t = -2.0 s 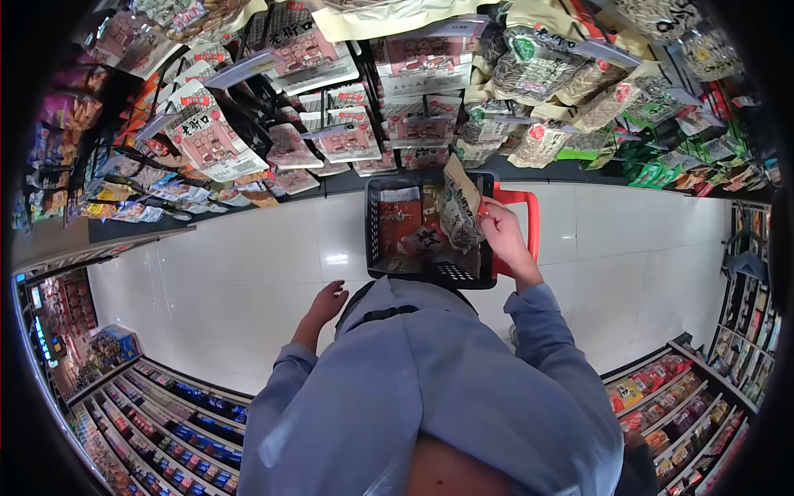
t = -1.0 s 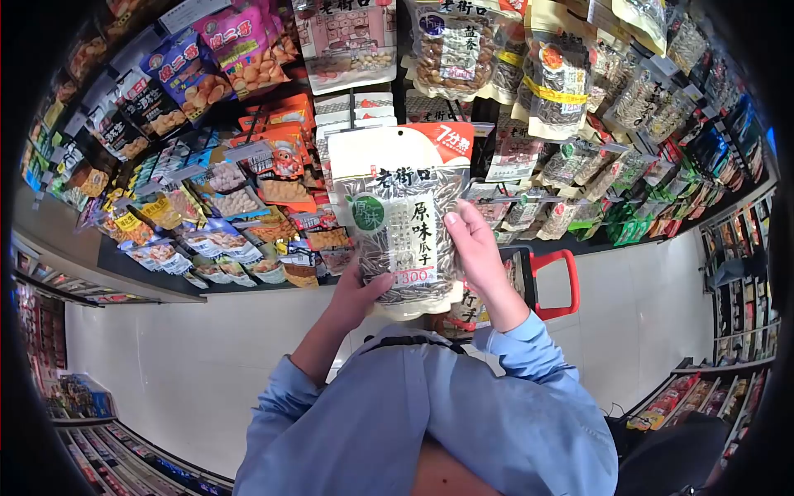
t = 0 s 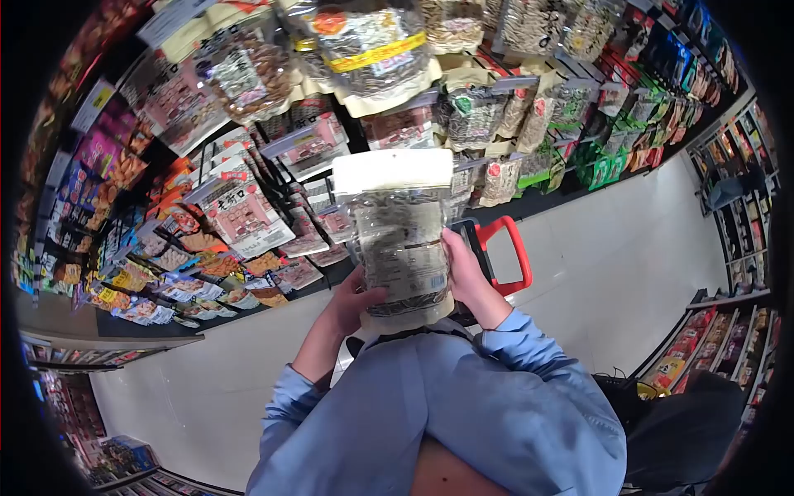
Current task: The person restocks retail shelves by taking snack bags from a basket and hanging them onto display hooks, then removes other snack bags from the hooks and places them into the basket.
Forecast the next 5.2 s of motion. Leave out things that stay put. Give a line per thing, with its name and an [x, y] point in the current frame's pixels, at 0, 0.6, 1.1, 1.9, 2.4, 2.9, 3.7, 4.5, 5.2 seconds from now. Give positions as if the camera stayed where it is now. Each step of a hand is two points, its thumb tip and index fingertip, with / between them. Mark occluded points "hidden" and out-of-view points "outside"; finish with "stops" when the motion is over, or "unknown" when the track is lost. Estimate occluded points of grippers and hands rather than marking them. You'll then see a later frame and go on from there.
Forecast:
clear and cream sunflower seed bag: [399, 242] [427, 236] [403, 283] [441, 252] [473, 232] [479, 210] [566, 218] [633, 224] [660, 217]
black shopping basket with red handle: [462, 267] [462, 267] [462, 267] [496, 260] [543, 248] [564, 240] [620, 229] [654, 217] [676, 212]
left hand: [381, 290]/[384, 266] [431, 309]/[406, 264] [388, 319]/[388, 302] [498, 254]/[489, 250] [540, 224]/[527, 219] [531, 198]/[523, 194] [628, 207]/[622, 204] [645, 243]/[635, 238] [654, 248]/[646, 247]
right hand: [446, 230]/[422, 231] [442, 249]/[436, 235] [426, 288]/[415, 276] [546, 238]/[547, 241] [594, 227]/[594, 230] [632, 228]/[635, 227] [656, 213]/[658, 215] [680, 207]/[680, 208] [697, 202]/[697, 205]

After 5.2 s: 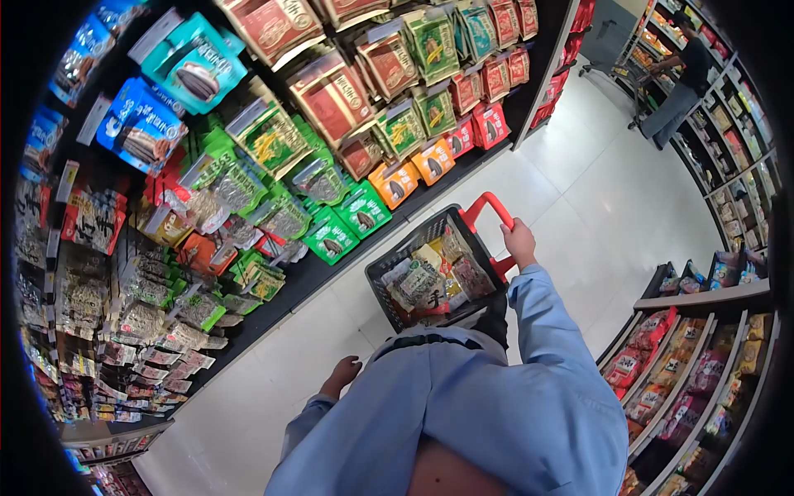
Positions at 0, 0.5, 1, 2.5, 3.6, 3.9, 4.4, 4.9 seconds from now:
clear and cream sunflower seed bag: [418, 281] [502, 234] [515, 186] [556, 152] [542, 154] stops
black shopping basket with red handle: [434, 273] [512, 219] [527, 177] [564, 146] [563, 147] [552, 159] [559, 136] [559, 136]
red and tan sunflower seed bag: hidden hidden outside outside [569, 26] [561, 43] [574, 38] [582, 51]
left hand: [360, 363]/[356, 357] [473, 304]/[463, 301] [487, 305]/[477, 308] outside [576, 41]/[565, 36] [571, 62]/[557, 55] [599, 87]/[588, 66] [590, 62]/[575, 54]
right hand: [502, 225]/[511, 226] [550, 161]/[556, 162] [576, 131]/[580, 132] [605, 125]/[605, 126] [601, 118]/[601, 118] [593, 125]/[595, 119] [581, 59]/[567, 55] [597, 58]/[583, 47]

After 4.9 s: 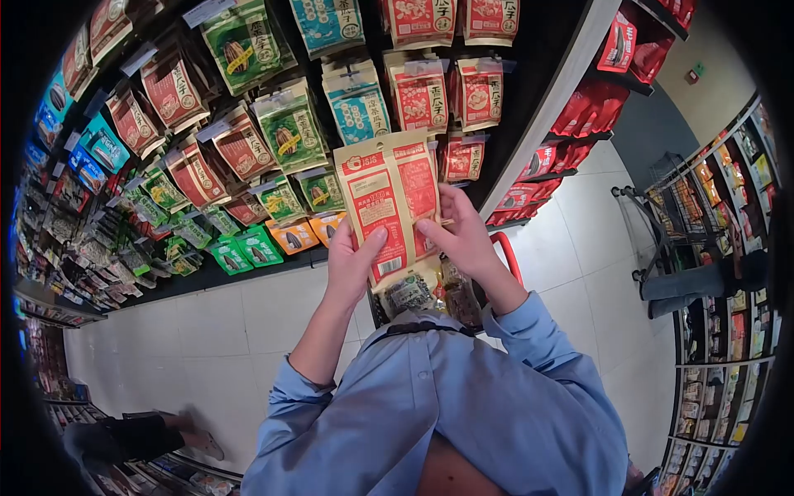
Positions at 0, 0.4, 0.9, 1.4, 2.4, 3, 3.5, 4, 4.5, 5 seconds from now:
red and tan sunflower seed bag: [392, 205] [434, 228] [456, 265] [448, 256] stops
red and tan sunflower seed bag: [419, 16] [419, 16] [419, 16] [419, 16] [416, 0] [438, 37] [434, 126] [423, 137] [409, 176] [336, 207]
left hand: [383, 232]/[376, 207] [456, 266]/[454, 236] [340, 385]/[331, 379] [371, 309]/[368, 303] [347, 335]/[342, 330] [348, 345]/[338, 343] [419, 175]/[417, 156] [413, 178]/[410, 162] [382, 221]/[358, 185] [334, 251]/[329, 231]
right hand: [422, 223]/[430, 188] [450, 220]/[444, 221] [470, 260]/[473, 256] [491, 235]/[497, 246] outside [465, 38]/[448, 38] [487, 139]/[471, 125] [463, 175]/[472, 133] [440, 173]/[426, 155] [353, 217]/[369, 179]

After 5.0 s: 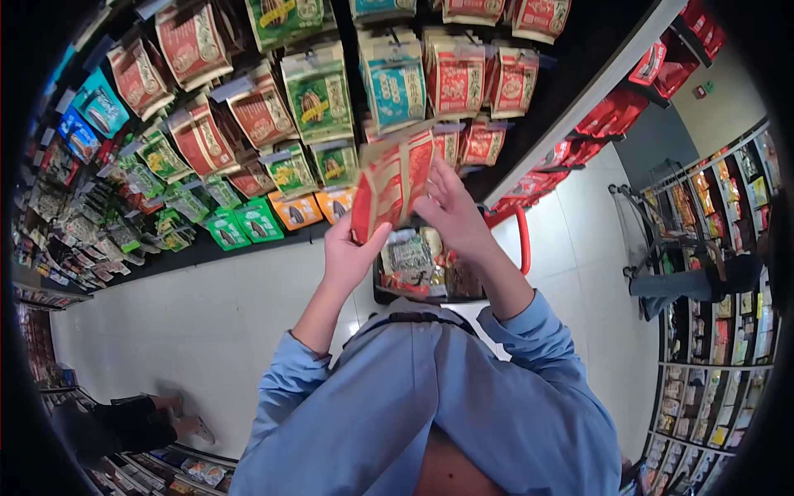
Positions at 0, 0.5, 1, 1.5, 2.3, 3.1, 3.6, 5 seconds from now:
red and tan sunflower seed bag: [393, 182] [441, 250] [455, 257] [470, 235] hidden hidden hidden hidden
teal sunflower seed bag: [396, 94] [396, 94] [396, 94] [396, 94] [402, 89] [443, 163] [418, 153] [437, 249]
left hand: [386, 229]/[379, 208] [407, 290]/[406, 265] [357, 371]/[348, 367] [405, 240]/[398, 227] [386, 79]/[376, 84] [413, 136]/[420, 138] [430, 194]/[418, 170] [345, 354]/[334, 345]
right hand: [418, 195]/[430, 156] [453, 247]/[455, 252] [469, 267]/[470, 262] [525, 215]/[540, 200] [497, 249]/[504, 237] [473, 201]/[465, 180] [458, 217]/[457, 173] [440, 239]/[445, 243]

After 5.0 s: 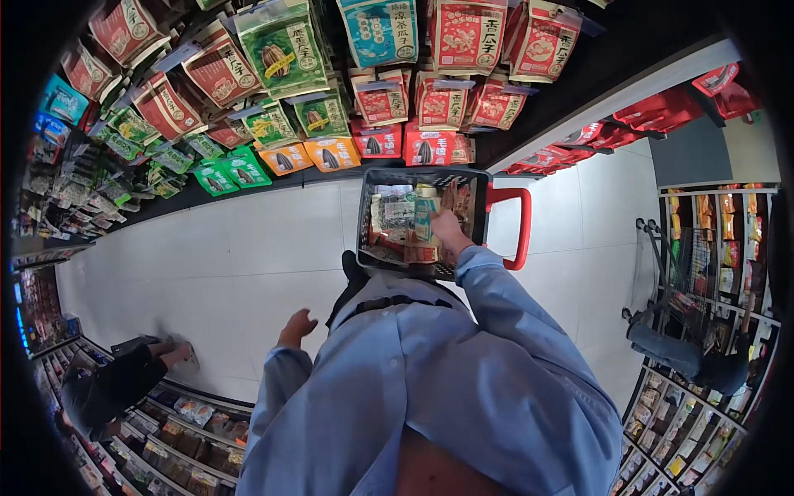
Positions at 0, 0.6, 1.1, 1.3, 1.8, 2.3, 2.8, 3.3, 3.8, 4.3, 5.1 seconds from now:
teal sunflower seed bag: [426, 221] [435, 206] [435, 206] [435, 206] [435, 206] [435, 206] hidden hidden hidden hidden hidden
teal sunflower seed bag: outside outside outside outside outside outside [406, 162] [449, 125] [410, 162] [422, 213] [434, 205]
left hand: [317, 321]/[307, 309] [322, 254]/[317, 241] outside outside outside outside [392, 202]/[404, 184] [462, 244]/[450, 172] [402, 208]/[418, 184] [397, 251]/[415, 217] [327, 312]/[319, 304]
right hand: [429, 213]/[434, 215] [451, 255]/[449, 261] [447, 248]/[446, 248] [452, 253]/[451, 256] [474, 269]/[472, 267] [496, 212]/[489, 203] [449, 221]/[442, 186] [450, 190]/[450, 154] [467, 176]/[448, 159] [458, 212]/[445, 206] [463, 246]/[465, 248]

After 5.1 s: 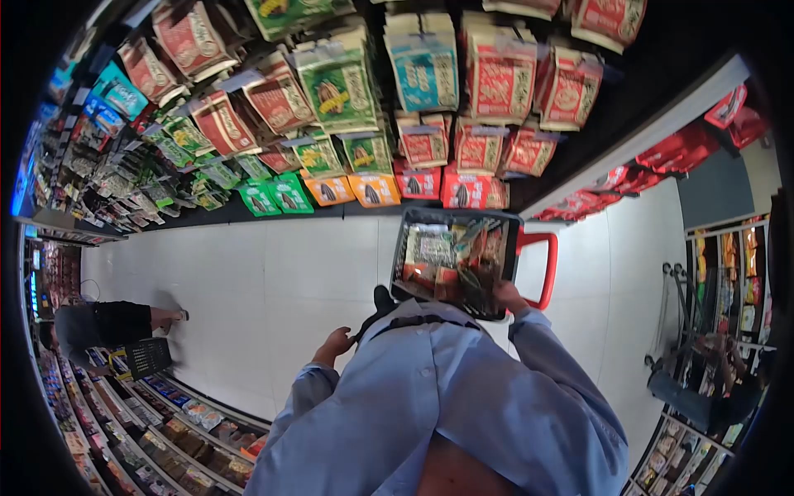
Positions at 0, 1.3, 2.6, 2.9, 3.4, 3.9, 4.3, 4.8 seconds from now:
green sunflower seed bag: [292, 11] outside [336, 113] [494, 147] [454, 184] [439, 251] [450, 252] [430, 256]
left hand: [356, 338]/[349, 330] [296, 9]/[302, 3] [346, 196]/[340, 160] [447, 248]/[427, 180] [434, 232]/[423, 191] [414, 290]/[411, 257] [333, 374]/[325, 366] [358, 266]/[357, 253]
right hand: [492, 286]/[493, 288] [461, 344]/[458, 345] [386, 195]/[424, 108] [465, 176]/[454, 142] [487, 185]/[480, 153] [453, 253]/[453, 251] [457, 255]/[457, 252] [415, 222]/[410, 219]

